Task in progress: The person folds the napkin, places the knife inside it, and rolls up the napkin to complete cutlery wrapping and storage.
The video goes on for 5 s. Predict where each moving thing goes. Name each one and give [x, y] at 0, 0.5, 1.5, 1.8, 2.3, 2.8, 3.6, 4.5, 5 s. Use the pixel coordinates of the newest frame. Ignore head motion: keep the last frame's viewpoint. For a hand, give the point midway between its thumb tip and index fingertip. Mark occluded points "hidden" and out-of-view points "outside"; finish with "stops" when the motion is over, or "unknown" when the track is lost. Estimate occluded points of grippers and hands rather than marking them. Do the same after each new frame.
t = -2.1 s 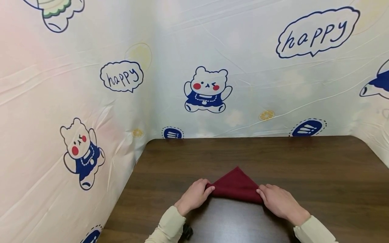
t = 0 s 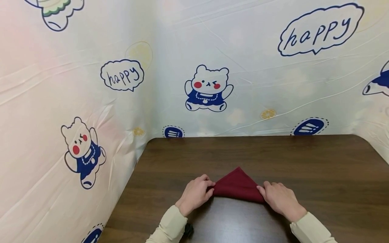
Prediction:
right hand: [258, 192] [258, 192] [255, 196] [259, 200] [260, 199] [260, 198] [259, 196] [257, 192] [257, 193]

